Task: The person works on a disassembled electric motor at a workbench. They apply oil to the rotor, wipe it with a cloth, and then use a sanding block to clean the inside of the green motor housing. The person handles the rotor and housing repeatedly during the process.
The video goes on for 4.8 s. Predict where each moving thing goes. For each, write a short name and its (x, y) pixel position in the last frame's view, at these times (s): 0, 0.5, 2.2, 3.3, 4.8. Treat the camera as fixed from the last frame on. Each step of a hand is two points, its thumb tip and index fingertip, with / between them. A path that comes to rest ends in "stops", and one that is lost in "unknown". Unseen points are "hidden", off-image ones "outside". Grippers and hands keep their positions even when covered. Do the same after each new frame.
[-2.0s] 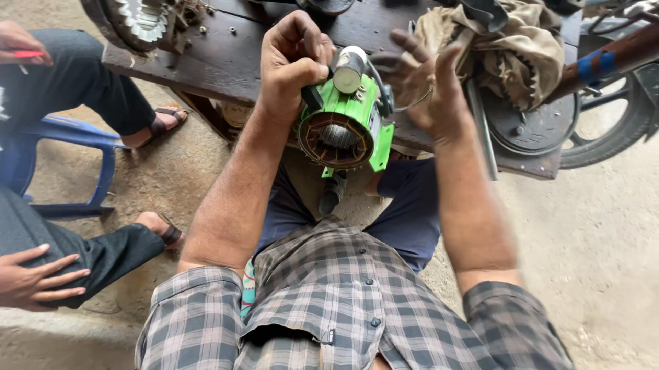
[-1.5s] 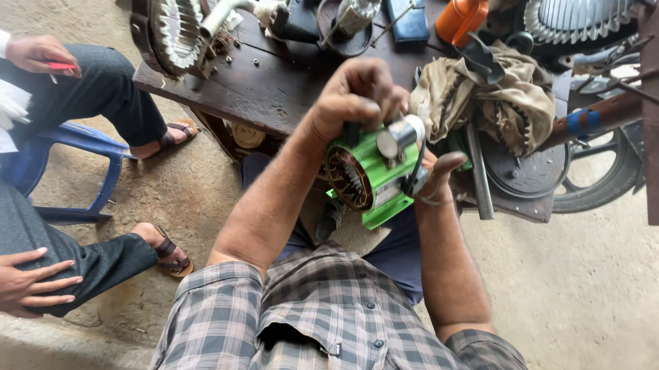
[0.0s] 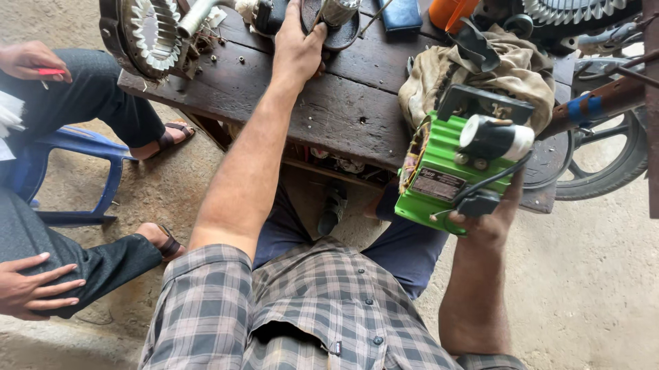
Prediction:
green finned motor housing: (461, 164) (493, 156) (439, 71) (444, 75) (402, 102)
rotor and pump head assembly with bent pipe and red nozzle: (309, 17) (334, 81) (347, 66) stops
left hand: (319, 30)/(301, 1) (335, 103)/(324, 64) (379, 23)/(379, 15) (378, 18)/(384, 29) (358, 36)/(340, 34)
right hand: (458, 215)/(508, 140) (462, 228)/(624, 120) (460, 176)/(554, 47) (514, 75)/(470, 62) (383, 153)/(483, 87)

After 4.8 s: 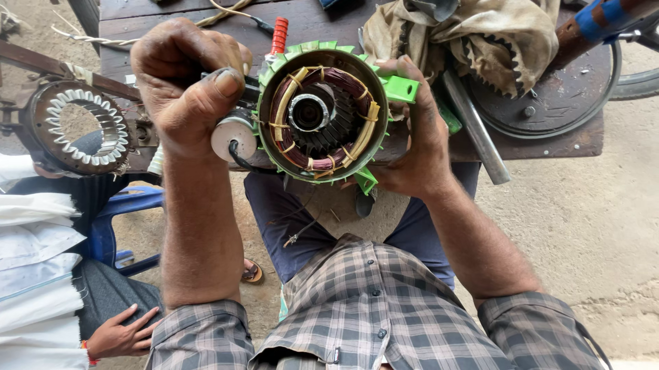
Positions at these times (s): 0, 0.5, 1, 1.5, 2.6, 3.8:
green finned motor housing: (320, 115) (326, 131) (334, 145) (334, 161) (334, 178) (347, 189)
left hand: (227, 81)/(216, 80) (252, 137)/(235, 121) (268, 159)/(246, 144) (265, 193)/(243, 174) (264, 230)/(237, 207) (289, 255)/(267, 221)
right hand: (339, 159)/(408, 61) (343, 171)/(405, 92) (353, 189)/(410, 110) (360, 201)/(407, 132) (405, 184)/(428, 153) (415, 196)/(436, 137)

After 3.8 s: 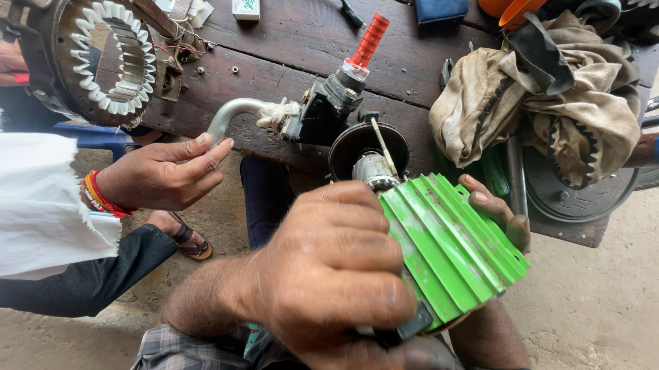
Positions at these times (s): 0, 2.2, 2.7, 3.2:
green finned motor housing: (438, 257) (464, 151) (459, 135) (433, 136)
left hand: (419, 355)/(391, 302) (208, 147)/(205, 143) unknown
right hand: (473, 266)/(522, 221) (475, 202)/(552, 134) (437, 232)/(537, 120) (418, 224)/(543, 138)

